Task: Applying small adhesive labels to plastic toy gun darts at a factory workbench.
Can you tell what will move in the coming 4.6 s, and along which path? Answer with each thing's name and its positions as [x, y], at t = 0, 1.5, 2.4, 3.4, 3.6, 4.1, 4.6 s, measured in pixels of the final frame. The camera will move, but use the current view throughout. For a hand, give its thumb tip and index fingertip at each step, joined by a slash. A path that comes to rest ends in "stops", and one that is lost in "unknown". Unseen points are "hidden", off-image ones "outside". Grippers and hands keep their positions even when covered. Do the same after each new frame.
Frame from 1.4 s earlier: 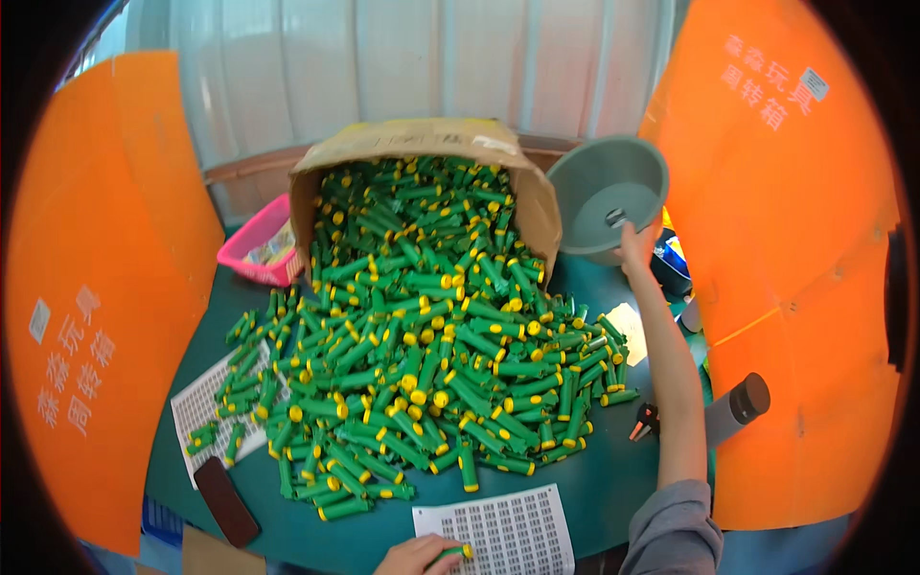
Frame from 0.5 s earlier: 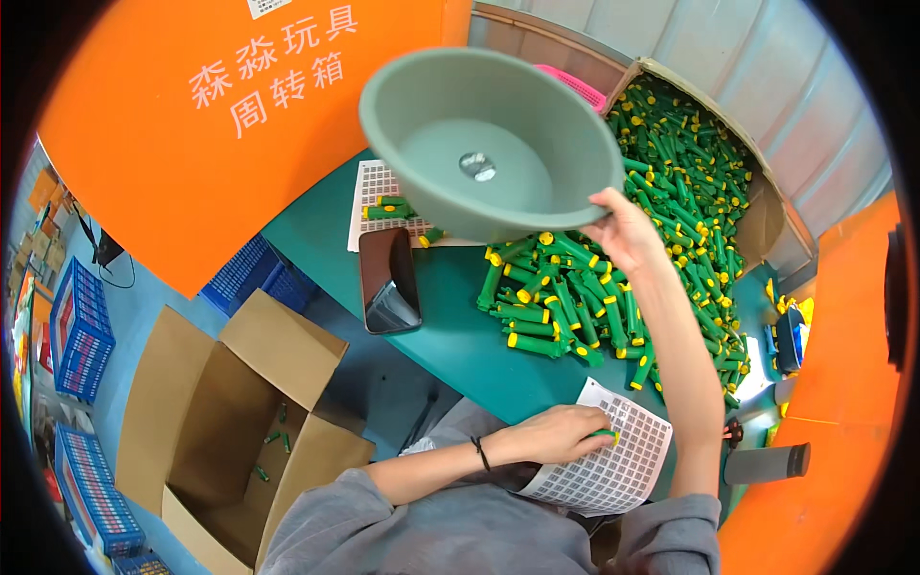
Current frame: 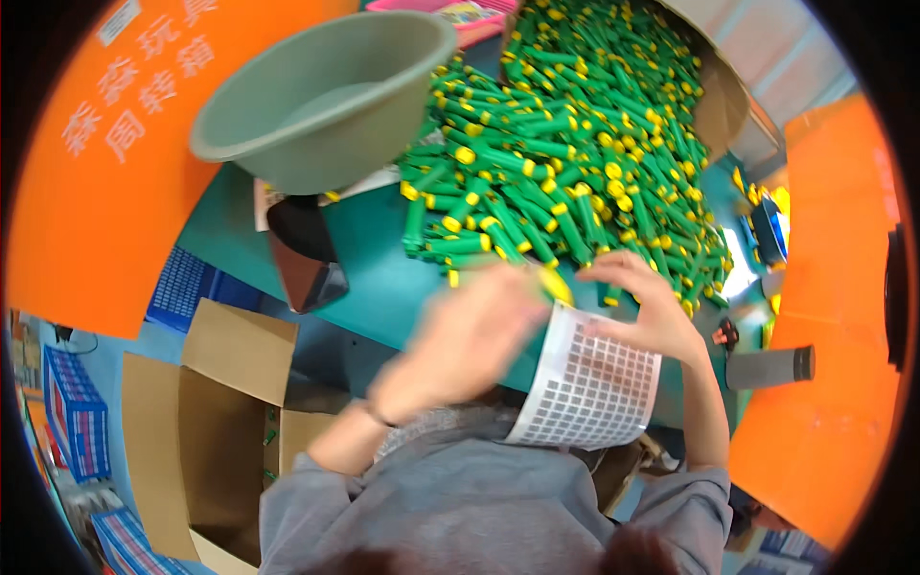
left hand: [530, 315]/[526, 292] [544, 349]/[547, 339] [547, 346]/[551, 327] [547, 346]/[551, 333] [543, 348]/[548, 329] [548, 348]/[546, 339] [577, 367]/[575, 359]
right hand: [590, 332]/[586, 277] [567, 339]/[571, 318] [579, 321]/[592, 303] [568, 327]/[581, 310] [566, 327]/[579, 312] [567, 329]/[578, 309] [607, 302]/[616, 284]

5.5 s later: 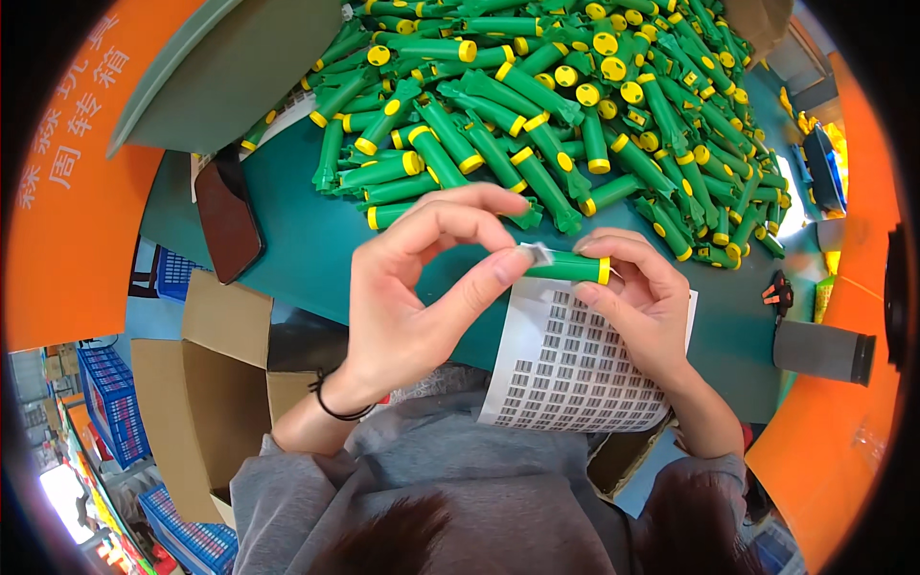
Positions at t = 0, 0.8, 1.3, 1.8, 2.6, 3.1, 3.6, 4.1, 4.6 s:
barcode label sheet: [582, 359] [582, 359] [582, 359] [582, 359] [582, 359] [586, 350] [586, 359] [575, 374] [569, 381]
green dart with yellow cap: [563, 266] [533, 287] [532, 288] [533, 286] [538, 299] [145, 20] hidden hidden hidden
small barcode sticker: [536, 256] [569, 289] [566, 291] [571, 287] hidden hidden hidden hidden hidden
left hand: [514, 265]/[506, 247] [549, 286]/[540, 275] [544, 287]/[534, 278] [543, 287]/[532, 276] [571, 294]/[559, 310] unknown
right hand: [584, 290]/[588, 242] [577, 312]/[578, 265] [575, 313]/[570, 266] [576, 311]/[572, 262] [573, 317]/[582, 249] [596, 310]/[616, 250] [583, 326]/[597, 276] [572, 302]/[574, 266] [566, 289]/[573, 262]

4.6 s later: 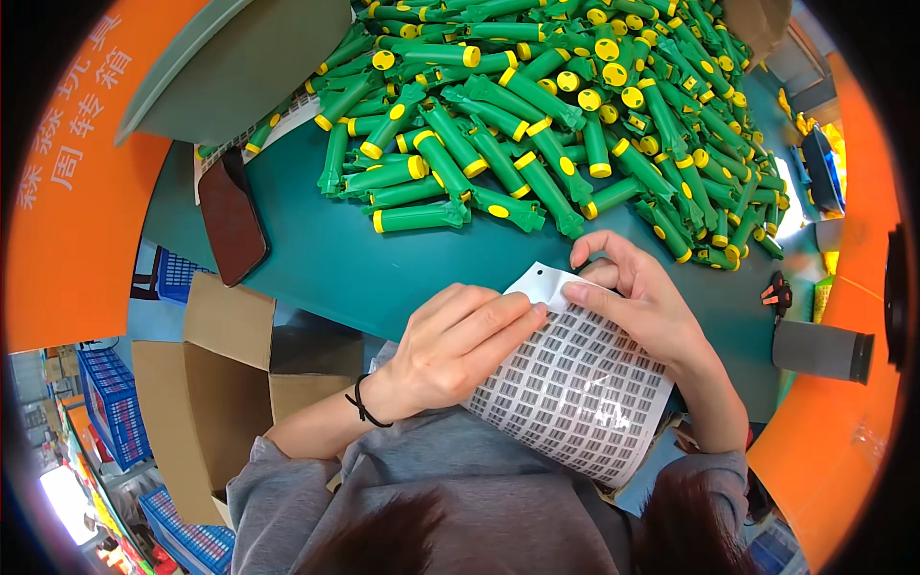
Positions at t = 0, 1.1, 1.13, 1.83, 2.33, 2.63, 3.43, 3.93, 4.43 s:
barcode label sheet: [572, 379] [570, 356] [566, 352] [559, 375] [553, 375] [554, 342] [565, 359] stops
green dart with yellow cap: [549, 194] [549, 194] [549, 194] [549, 194] [549, 194] [549, 194] [619, 210] [591, 260] [551, 264]
small barcode sticker: hidden hidden hidden hidden hidden [522, 310] [528, 267] [559, 230] [522, 250]
left hand: [517, 330]/[538, 310] [523, 309]/[524, 256] [517, 305]/[518, 253] [524, 329]/[550, 296] [505, 327]/[519, 312] [512, 315]/[511, 301] [512, 280]/[506, 257] [563, 301]/[535, 223] [496, 256]/[489, 230]
right hand: [569, 290]/[575, 264] [574, 283]/[575, 241] [577, 290]/[578, 244] [570, 349]/[562, 335] [557, 333]/[563, 323] [561, 269]/[580, 236] [617, 220]/[597, 187] [586, 274]/[586, 235] [576, 297]/[574, 240]

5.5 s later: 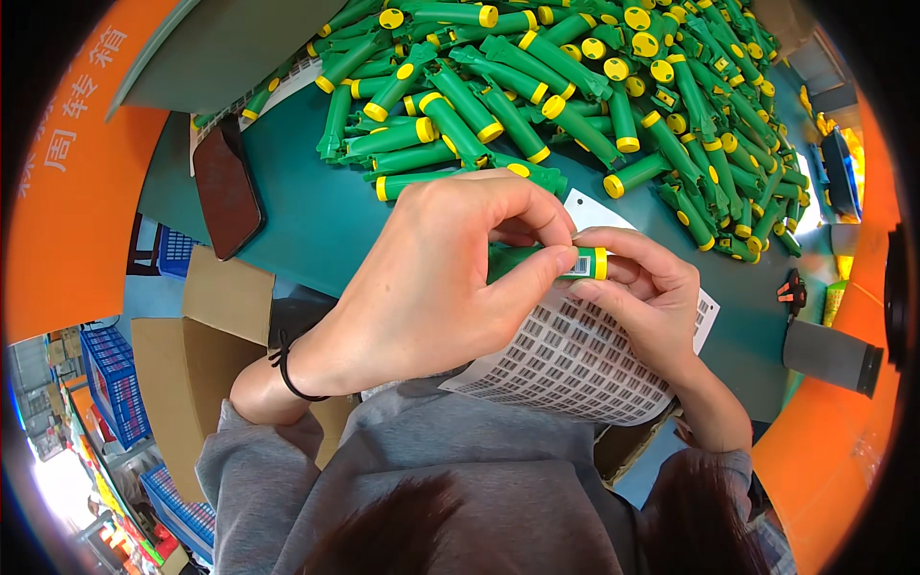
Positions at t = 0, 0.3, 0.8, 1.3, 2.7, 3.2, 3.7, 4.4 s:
barcode label sheet: [575, 345] [575, 345] [575, 345] [575, 345] [567, 351] [569, 359] [571, 365] [577, 349]
green dart with yellow cap: [543, 263] [542, 263] [542, 262] [550, 289] hidden hidden hidden hidden
small barcode sticker: [578, 266] [575, 267] [578, 266] [561, 290] hidden hidden hidden hidden
left hand: [558, 256]/[553, 247] [556, 259]/[553, 246] [553, 267]/[555, 236] [563, 255]/[561, 309] [531, 257]/[549, 229] [533, 309]/[550, 259] [525, 307]/[541, 271] [542, 315]/[546, 299]

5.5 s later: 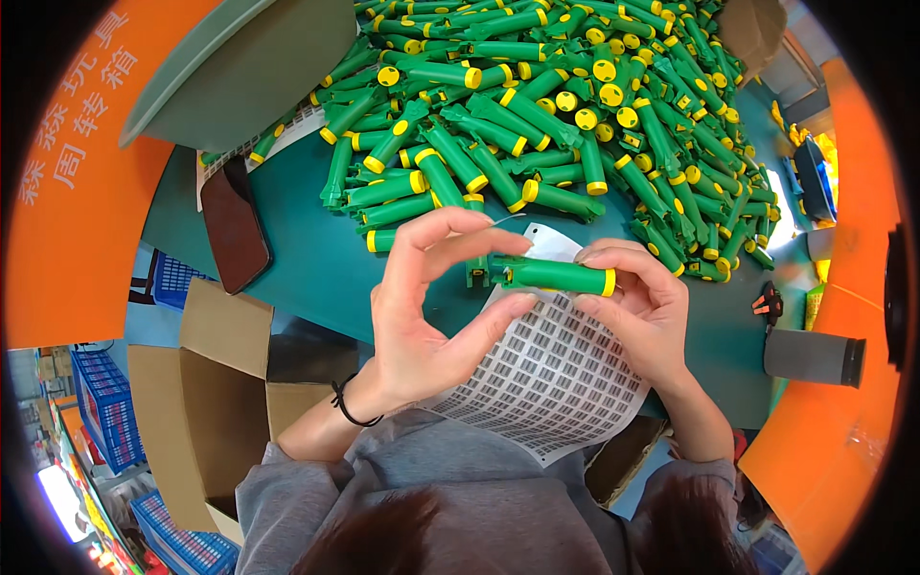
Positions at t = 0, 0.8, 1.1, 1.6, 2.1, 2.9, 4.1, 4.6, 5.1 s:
barcode label sheet: [553, 362] [553, 362] [553, 362] [553, 362] [553, 362] [553, 362] [582, 349] [568, 367] [565, 365]
green dart with yellow cap: [555, 276] [549, 287] [546, 289] [543, 291] [543, 292] [531, 295] hidden hidden hidden
small barcode sticker: [509, 220] [584, 300] [584, 297] [581, 296] [581, 294] hidden hidden hidden hidden
left hand: [512, 295]/[477, 216] [561, 306]/[557, 291] [560, 303]/[558, 287] [556, 299]/[552, 285] [557, 299]/[551, 283] [556, 296]/[539, 315] [534, 336]/[553, 290] [515, 354]/[524, 325] [510, 349]/[511, 330]
right hand: [581, 309]/[591, 258] [582, 317]/[586, 265] [581, 317]/[579, 266] [578, 323]/[580, 271] [578, 322]/[580, 270] [561, 315]/[553, 266] [590, 296]/[568, 280] [555, 338]/[549, 325] [551, 343]/[542, 318]

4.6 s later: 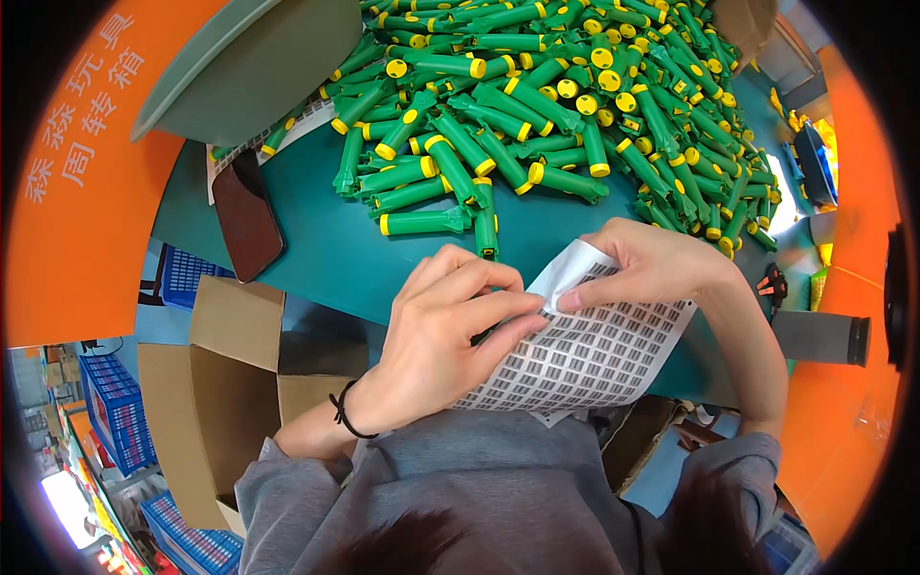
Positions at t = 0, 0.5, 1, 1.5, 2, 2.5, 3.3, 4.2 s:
green dart with yellow cap: [568, 183] [568, 183] [568, 183] [574, 336] [584, 254] [579, 268] stops
small barcode sticker: hidden hidden [534, 264] [570, 181] [531, 171] [587, 268] [606, 276] [606, 273]
left hand: [526, 330]/[533, 301] [520, 326]/[521, 306] [516, 278]/[513, 266] [554, 278]/[546, 181] [543, 256]/[509, 178] [568, 274]/[566, 261] [585, 277]/[580, 264] [582, 278]/[577, 266]
right hand: [564, 313]/[557, 303] [560, 319]/[550, 297] [576, 203]/[578, 155] [576, 342]/[563, 357] [593, 293]/[602, 238] [598, 296]/[600, 247] [589, 299]/[594, 253] unknown

